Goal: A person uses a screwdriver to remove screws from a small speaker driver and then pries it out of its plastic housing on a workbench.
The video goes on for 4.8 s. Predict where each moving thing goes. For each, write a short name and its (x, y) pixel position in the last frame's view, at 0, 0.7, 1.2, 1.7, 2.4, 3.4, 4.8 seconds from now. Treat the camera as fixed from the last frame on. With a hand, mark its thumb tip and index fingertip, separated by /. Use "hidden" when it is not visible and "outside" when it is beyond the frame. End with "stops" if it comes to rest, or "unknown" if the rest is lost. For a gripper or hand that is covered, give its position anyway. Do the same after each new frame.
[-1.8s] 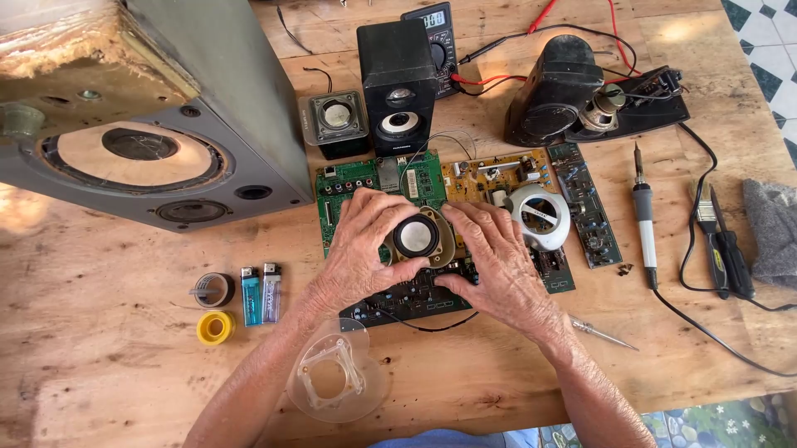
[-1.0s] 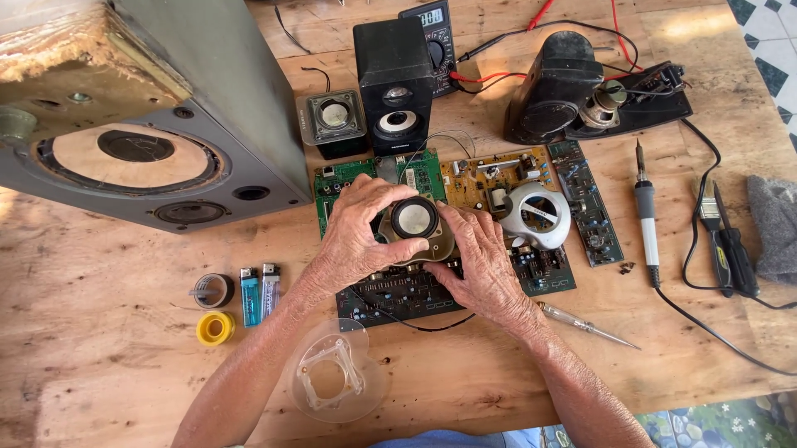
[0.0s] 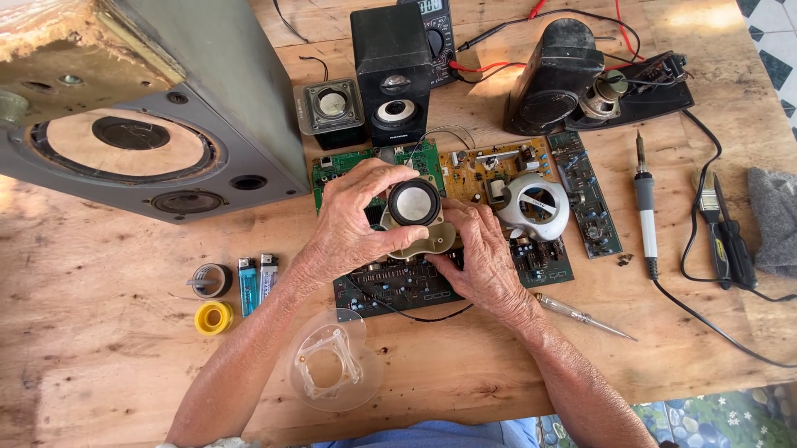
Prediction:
small round speaker driver: (413, 204) (407, 214) (415, 225) (414, 236) stops
left hand: (430, 228)/(421, 168) (418, 225)/(419, 191) (424, 231)/(423, 198) (420, 240)/(424, 203) (415, 262)/(410, 223) (413, 257)/(409, 226) (411, 258)/(409, 217)
right hand: (425, 248)/(441, 216) (427, 249)/(435, 215) (421, 256)/(444, 208) (413, 251)/(417, 219) stops

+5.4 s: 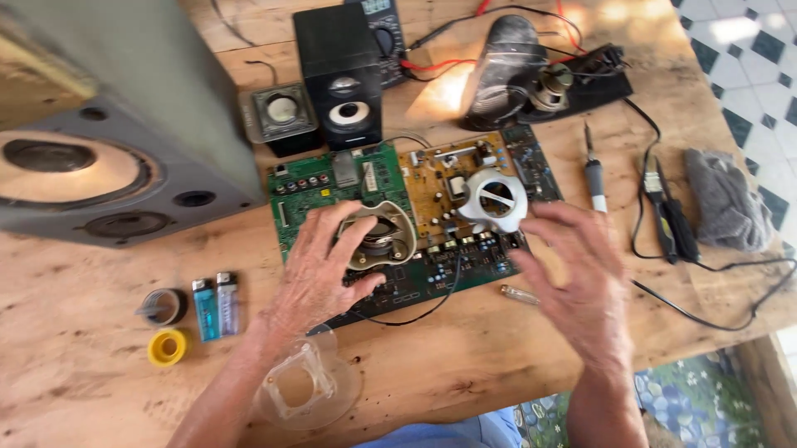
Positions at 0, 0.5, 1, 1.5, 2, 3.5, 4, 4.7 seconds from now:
clear-handled tester screwdriver: (536, 299) (545, 306) (543, 307) (537, 309) (549, 304) (507, 316) (499, 310) (449, 345)
short thin grey stick: (149, 310) (149, 310) (149, 310) (149, 310) (149, 310) (160, 313) (237, 344) (396, 324)
left hand: (379, 273)/(374, 222) (366, 304)/(352, 261) (308, 337)/(284, 312) (271, 347)/(252, 328) (107, 368)/(70, 358) (157, 320)/(155, 304) (209, 391)/(227, 345) (382, 341)/(379, 322)
right hand: (509, 251)/(518, 222) (530, 316)/(533, 294) (530, 307)/(531, 296) (575, 268)/(579, 261) (528, 302)/(530, 288) (490, 312)/(481, 298) (493, 317)/(492, 299) (411, 333)/(406, 315)

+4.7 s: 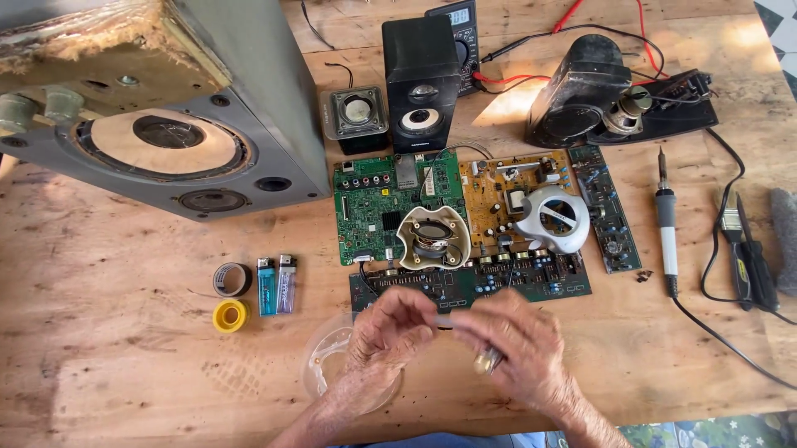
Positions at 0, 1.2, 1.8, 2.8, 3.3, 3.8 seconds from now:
clear-handled tester screwdriver: (496, 348) (486, 273) (481, 281) (484, 277) (502, 288) (522, 292)
short thin grey stick: (445, 320) (440, 243) (437, 248) (435, 245) (455, 250) (479, 251)
left hand: (430, 334)/(430, 315) (433, 263)/(434, 234) (433, 261)/(435, 233) (428, 255)/(432, 229) (401, 268)/(385, 221) (290, 278)/(271, 276)
right hand: (458, 332)/(456, 313) (451, 248)/(446, 242) (447, 251)/(443, 246) (446, 254)/(439, 247) (461, 261)/(465, 252) (487, 259)/(492, 249)

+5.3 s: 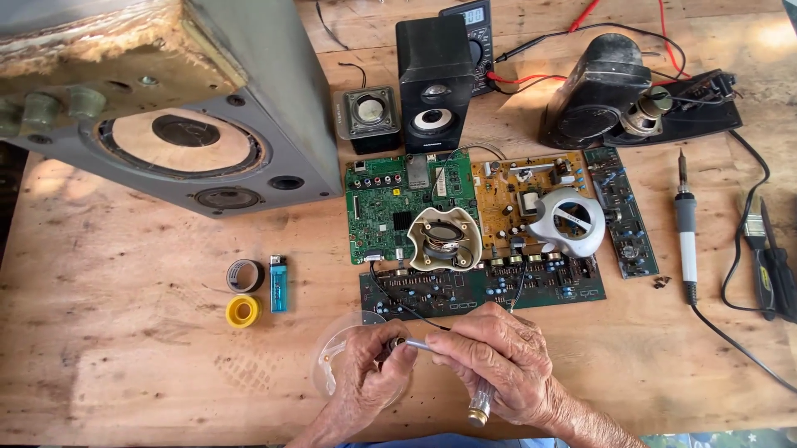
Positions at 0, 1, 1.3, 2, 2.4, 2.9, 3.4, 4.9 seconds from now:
clear-handled tester screwdriver: (493, 363) (482, 377) (484, 372) (534, 320) (513, 297) (504, 290) (502, 288) (497, 292)
short thin grey stick: (418, 345) (413, 345) (416, 340) (488, 269) (471, 254) (461, 251) stops
purple lighter: (394, 348) (395, 345) (394, 344) (345, 313) (317, 289) (313, 294) stops
left hand: (414, 343)/(411, 361) (410, 351)/(415, 350) (409, 347)/(413, 349) (368, 306)/(351, 292) (341, 274)/(306, 248) (444, 272)/(434, 211) (439, 262)/(433, 218) (444, 266)/(428, 216)
right hand: (435, 352)/(432, 335) (425, 356)/(429, 347) (432, 354)/(432, 338) (494, 282)/(501, 270) (478, 263)/(479, 253) (472, 256)/(467, 250) (473, 252)/(466, 248) (467, 257)/(468, 253)

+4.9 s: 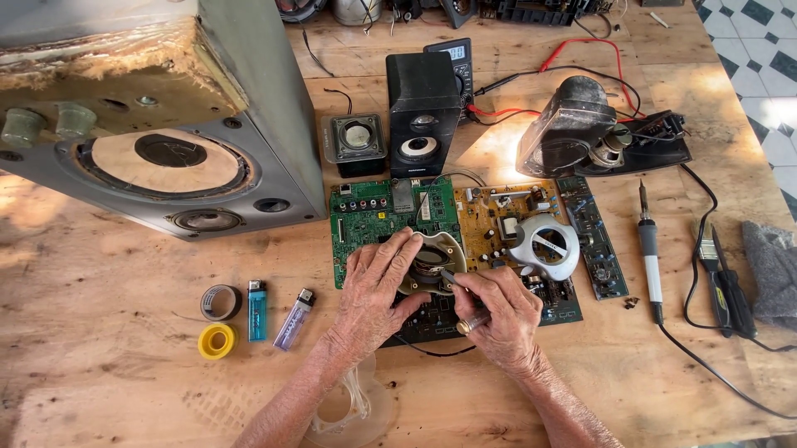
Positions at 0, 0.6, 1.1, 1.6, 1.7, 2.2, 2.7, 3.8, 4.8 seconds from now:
clear-handled tester screwdriver: (486, 315) (484, 321) (496, 313) (486, 301) (488, 300) (514, 294) (499, 309) (495, 298) (598, 322)
short thin grey stick: (448, 276) (444, 278) (460, 277) (443, 275) (445, 273) (471, 264) (452, 274) (457, 267) (548, 272)
right hand: (456, 280)/(457, 277) (453, 287)/(453, 278) (468, 273)/(466, 269) (461, 279)/(454, 273) (464, 273)/(454, 271) (492, 261)/(486, 259) (464, 274)/(461, 270) (468, 267)/(465, 266) (565, 276)/(561, 269)

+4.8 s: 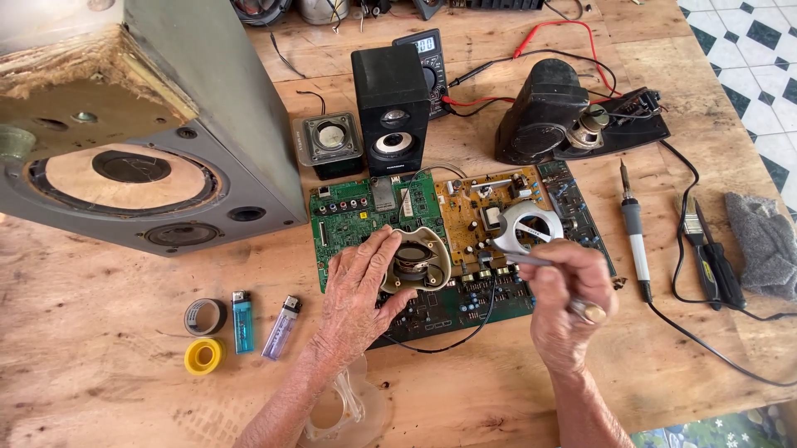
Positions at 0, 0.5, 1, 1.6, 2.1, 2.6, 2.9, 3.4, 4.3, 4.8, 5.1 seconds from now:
clear-handled tester screwdriver: (580, 306) (479, 298) (477, 299) (478, 303) (479, 299) (477, 302) (473, 299) (479, 299) stops
short thin grey stick: (528, 260) (434, 264) (434, 267) (437, 268) (439, 263) (436, 266) (432, 269) (440, 265) stops
right hand: (545, 262)/(541, 255) (453, 265)/(444, 262) (445, 266)/(439, 266) (448, 269)/(442, 268) (450, 264)/(445, 261) (448, 267)/(442, 266) (440, 268)/(438, 269) (451, 265)/(447, 263) stops

